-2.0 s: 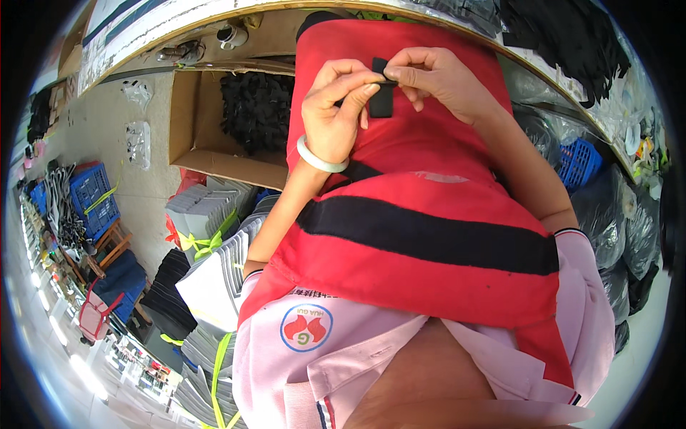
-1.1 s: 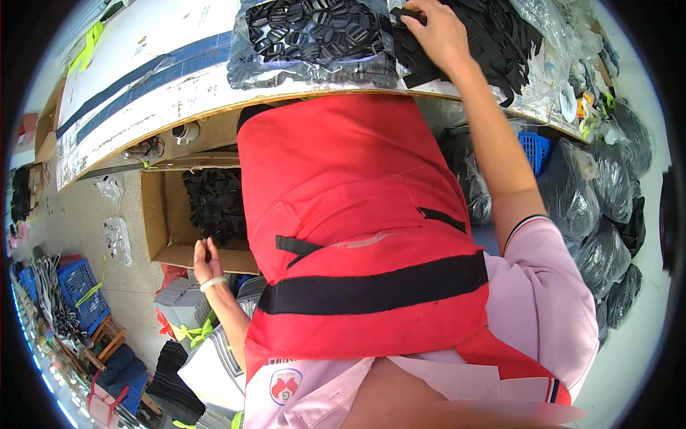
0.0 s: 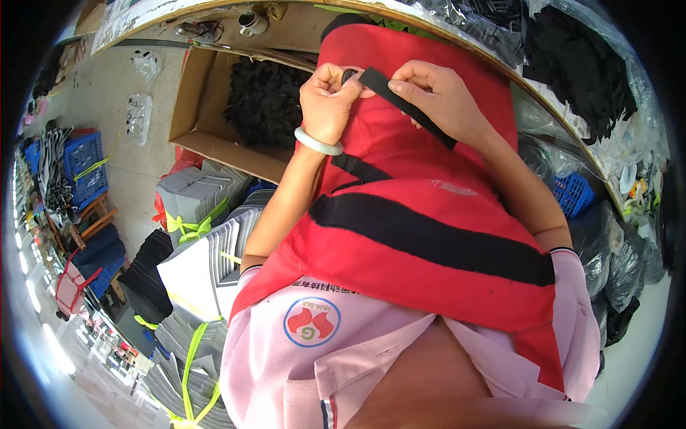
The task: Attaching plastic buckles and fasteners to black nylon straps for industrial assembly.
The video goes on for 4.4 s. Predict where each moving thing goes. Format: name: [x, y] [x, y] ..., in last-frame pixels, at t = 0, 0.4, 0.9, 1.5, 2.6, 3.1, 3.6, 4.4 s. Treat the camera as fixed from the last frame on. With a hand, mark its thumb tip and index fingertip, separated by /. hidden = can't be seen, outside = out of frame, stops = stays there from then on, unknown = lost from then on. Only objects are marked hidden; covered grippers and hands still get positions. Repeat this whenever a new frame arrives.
black nylon strap: [408, 107] [412, 111] [406, 108] [399, 62] [396, 86] [393, 94] [327, 118] hidden
black plastic buckle: [349, 76] [364, 72] [368, 76] [381, 77] [392, 99] [394, 106] [318, 137] hidden
left hand: [360, 77]/[354, 79] [373, 78]/[375, 67] [369, 82]/[368, 71] [371, 73]/[379, 74] [384, 103]/[389, 89] [383, 110]/[389, 99] [305, 148]/[308, 127] [468, 11]/outside
right hand: [398, 85]/[395, 92] [393, 87]/[392, 96] [392, 78]/[389, 69] [406, 68]/[401, 69] [403, 81]/[400, 83] [401, 88]/[400, 83] [364, 105]/[362, 95] [388, 113]/[386, 110]

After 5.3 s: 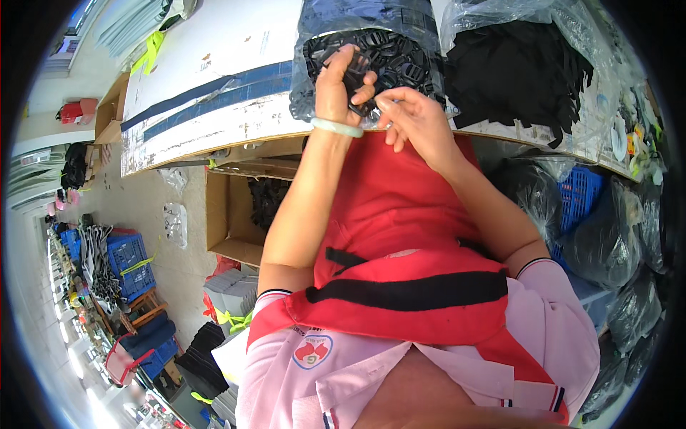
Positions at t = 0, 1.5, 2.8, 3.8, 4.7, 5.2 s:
handful of black plastic buckles: [356, 77] [360, 210] [359, 198] [358, 206] [346, 213] [349, 225]
black nylon strap: hidden [466, 121] [403, 196] [392, 203] [367, 191] [368, 200]
black plastic buckle: hidden [362, 179] [370, 171] [369, 179] [375, 193] [379, 218]
left hand: [346, 50]/[355, 53] [357, 183]/[369, 182] [373, 183]/[370, 171] [362, 179]/[372, 177] [372, 201]/[371, 192] [372, 225]/[371, 216]
right hand: [381, 110]/[375, 108] [471, 129]/[471, 119] [385, 172]/[385, 181] [377, 178]/[373, 174] [382, 179]/[382, 191] [374, 186]/[368, 190]

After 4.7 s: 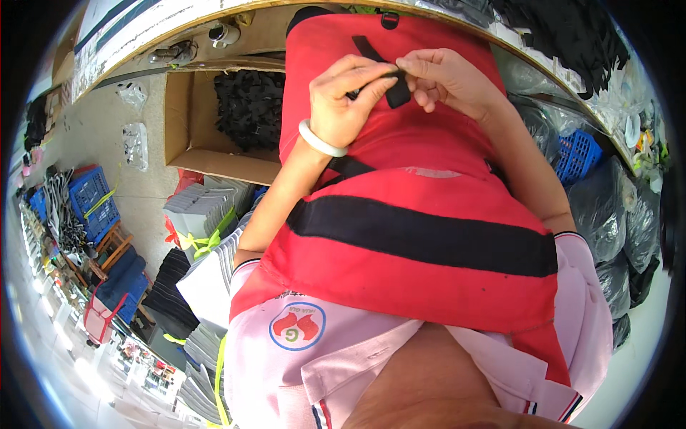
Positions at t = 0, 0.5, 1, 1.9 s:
handful of black plastic buckles: [353, 93] [356, 108] [348, 110] [341, 109]
black nylon strap: [384, 70] [383, 81] [375, 73] [379, 91]
black plastic buckle: [394, 74] [396, 106] [384, 120] [379, 126]
left hand: [389, 83]/[391, 70] [387, 113]/[389, 99] [381, 103]/[380, 104] [374, 103]/[375, 100]
right hand: [407, 57]/[402, 74] [392, 66]/[381, 72] [397, 50]/[386, 51] [384, 82]/[383, 70]

